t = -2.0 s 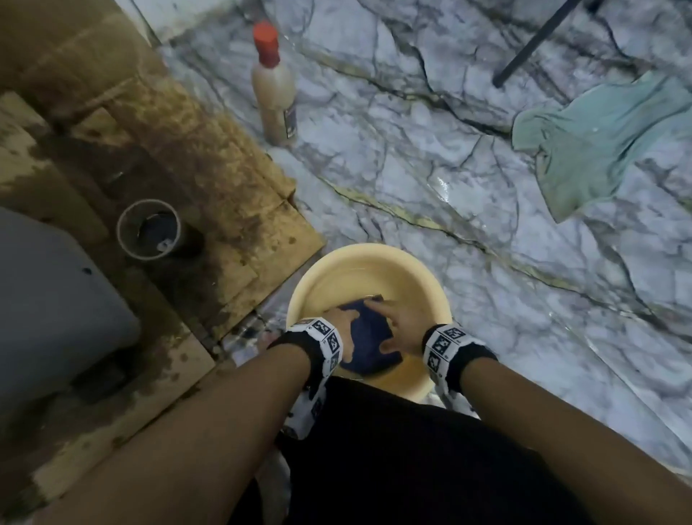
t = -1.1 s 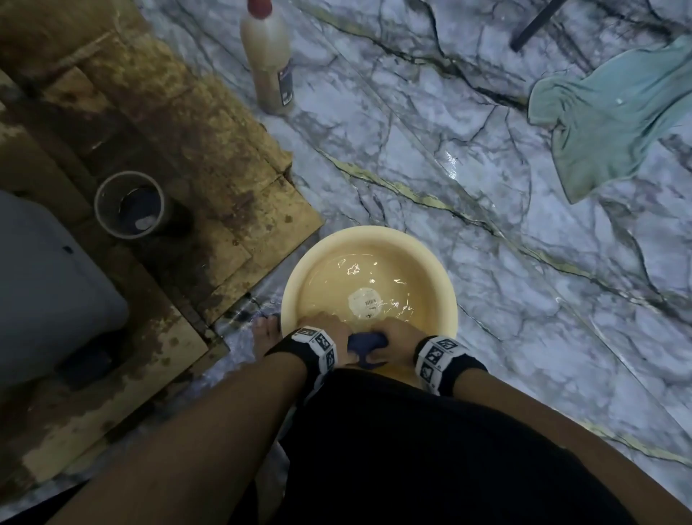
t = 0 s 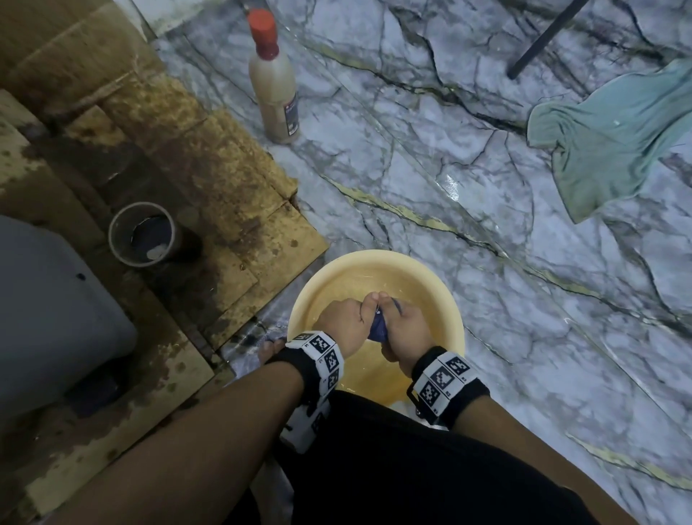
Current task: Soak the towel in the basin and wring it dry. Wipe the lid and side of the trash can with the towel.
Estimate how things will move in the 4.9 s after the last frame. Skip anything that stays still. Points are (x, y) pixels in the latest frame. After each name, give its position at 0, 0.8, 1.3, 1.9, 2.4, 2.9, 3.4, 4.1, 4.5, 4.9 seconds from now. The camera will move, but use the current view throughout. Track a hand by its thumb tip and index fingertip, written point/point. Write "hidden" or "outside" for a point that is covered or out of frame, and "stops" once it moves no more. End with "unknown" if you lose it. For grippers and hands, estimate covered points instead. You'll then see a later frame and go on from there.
blue towel: (379, 324) (383, 333) (385, 302) outside hidden outside outside outside outside outside
left hand: (373, 290)/(362, 328) (383, 300)/(361, 330) (368, 280)/(364, 296) unknown
right hand: (382, 291)/(381, 320) (384, 296)/(380, 327) (405, 278)/(387, 273) unknown

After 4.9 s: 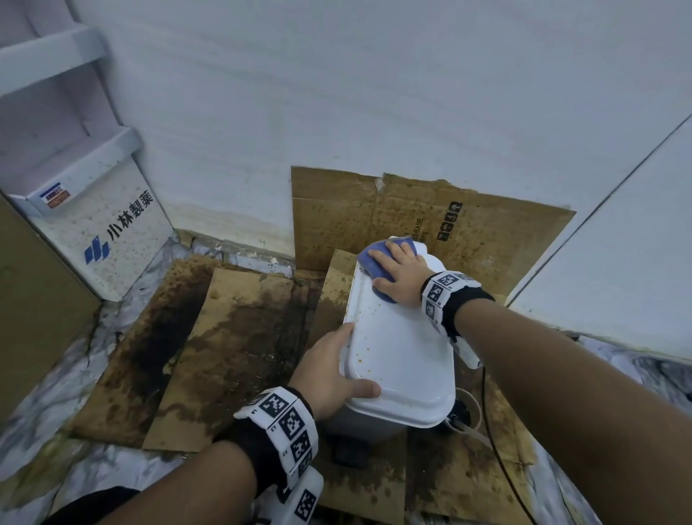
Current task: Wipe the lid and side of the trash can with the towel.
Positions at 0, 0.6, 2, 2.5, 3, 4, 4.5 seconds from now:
blue towel: (385, 265) (368, 326) (422, 397) (388, 347) (389, 289) (384, 279) (376, 347)
gray pedal trash can with white lid: (397, 346) (397, 346) (361, 336) (342, 335) (334, 329) stops
left hand: (383, 386)/(360, 322) (382, 405)/(361, 334) (397, 350)/(371, 304) (359, 340)/(338, 291) (348, 341)/(331, 290) (341, 339)/(326, 291) (351, 339)/(333, 292)
right hand: (373, 278)/(371, 249) (350, 357)/(347, 312) (418, 375)/(408, 348) (379, 328)/(370, 321) (380, 264)/(372, 266) (375, 241)/(367, 234) (373, 319)/(369, 300)

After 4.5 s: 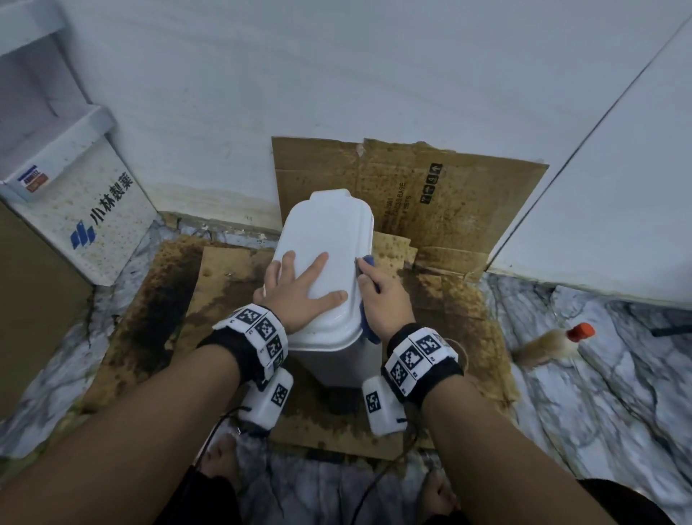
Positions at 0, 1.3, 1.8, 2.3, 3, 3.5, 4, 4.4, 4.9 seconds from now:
blue towel: (368, 298) (416, 392) (388, 381) (342, 375) (398, 388) (357, 359) (354, 375) (344, 367) (333, 339)
gray pedal trash can with white lid: (328, 287) (384, 305) stops
left hand: (344, 293)/(324, 252) (396, 320)/(385, 275) (374, 322)/(358, 275) (367, 320)/(357, 275) (347, 344)/(341, 302) (347, 349)/(341, 300) (349, 341)/(343, 312) (338, 356)/(324, 324) (333, 330)/(325, 306)
right hand: (363, 273)/(358, 257) (428, 362)/(436, 347) (396, 360)/(407, 345) (346, 358)/(343, 334) (410, 374)/(401, 356) (369, 363)/(347, 359) (368, 348)/(367, 324) (376, 341)/(364, 326) (396, 325)/(414, 296)

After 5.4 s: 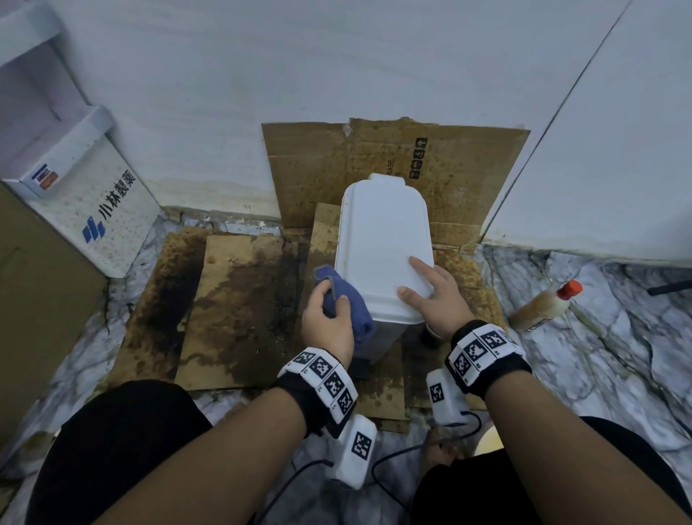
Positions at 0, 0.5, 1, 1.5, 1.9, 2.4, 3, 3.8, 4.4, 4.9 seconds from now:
blue towel: (348, 303) (385, 296) (393, 285) (391, 277) (397, 265) (392, 229) (397, 192) (385, 210) (379, 276) (398, 321)
gray pedal trash can with white lid: (383, 266) (410, 262) (421, 257) (429, 257) (434, 260) (435, 253) (433, 242) (426, 245) (427, 255) (423, 260)
left hand: (341, 292)/(330, 277) (393, 296)/(380, 267) (397, 285)/(389, 252) (405, 273)/(402, 248) (411, 260)/(410, 237) (399, 220)/(403, 204) (403, 186)/(415, 177) (390, 199)/(394, 192) (382, 275)/(392, 254) (397, 318)/(388, 286)
right hand: (400, 287)/(413, 259) (433, 282)/(435, 261) (429, 262)/(428, 241) (433, 258)/(419, 236) (436, 258)/(425, 240) (436, 260)/(424, 240) (436, 259)/(426, 240) (431, 257)/(423, 238) stops

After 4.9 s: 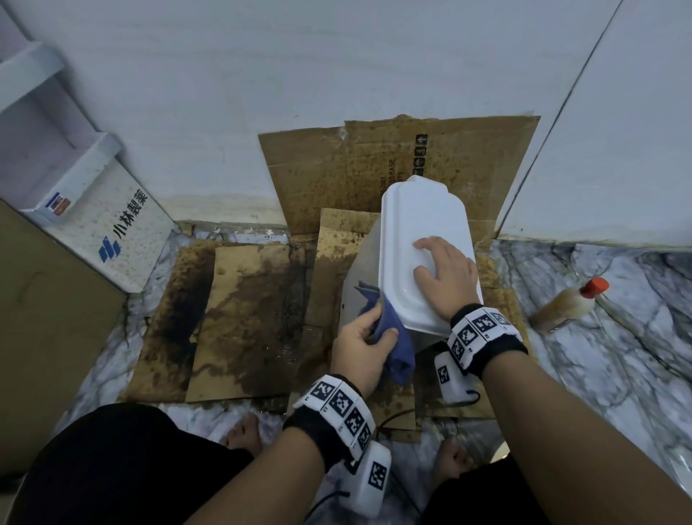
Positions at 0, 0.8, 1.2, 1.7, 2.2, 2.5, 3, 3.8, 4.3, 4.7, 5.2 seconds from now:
blue towel: (391, 333) (377, 339) (368, 310) (383, 326) (371, 316) (364, 306) (364, 278) (361, 298) (368, 305) (348, 299) (360, 280)
gray pedal trash can with white lid: (414, 268) (409, 271) (406, 272) (403, 269) (405, 269) (407, 268) (409, 267) (402, 271) (397, 272) (400, 275) (404, 272)
left hand: (391, 331)/(380, 297) (379, 310)/(372, 297) (383, 313)/(381, 299) (379, 312)/(378, 305) (371, 300)/(369, 292) (366, 288)/(369, 276) (376, 262)/(382, 249) (362, 278)/(364, 263) (361, 283)/(362, 267) (354, 282)/(355, 265) (373, 266)/(375, 246)
right hand: (422, 269)/(415, 248) (403, 269)/(400, 245) (399, 269)/(396, 244) (390, 269)/(387, 245) (394, 270)/(391, 243) (395, 270)/(392, 242) (401, 271)/(398, 242) (389, 274)/(387, 245) (382, 272)/(380, 245) (385, 274)/(383, 245) (397, 276)/(395, 245)

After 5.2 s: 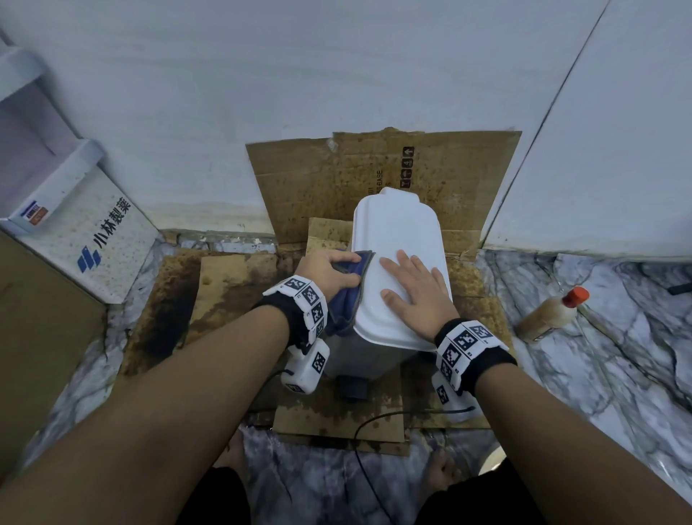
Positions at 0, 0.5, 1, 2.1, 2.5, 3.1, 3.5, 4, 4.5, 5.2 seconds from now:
blue towel: (347, 292) (353, 244) (355, 217) (336, 293) (328, 323) (360, 297) (365, 291) (340, 320) (335, 336) (305, 319)
gray pedal trash can with white lid: (391, 284) (392, 274) (391, 266) (379, 276) (373, 276) stops
left hand: (360, 278)/(362, 258) (364, 231)/(366, 215) (367, 199)/(379, 193) unknown
right hand: (385, 288)/(382, 257) (388, 286)/(383, 255) (388, 286)/(385, 254) (360, 285)/(373, 255) (368, 279)/(378, 257) (392, 277)/(399, 255) (397, 278)/(407, 255) (401, 276)/(405, 242) (394, 273)/(402, 241) (386, 274)/(393, 241)

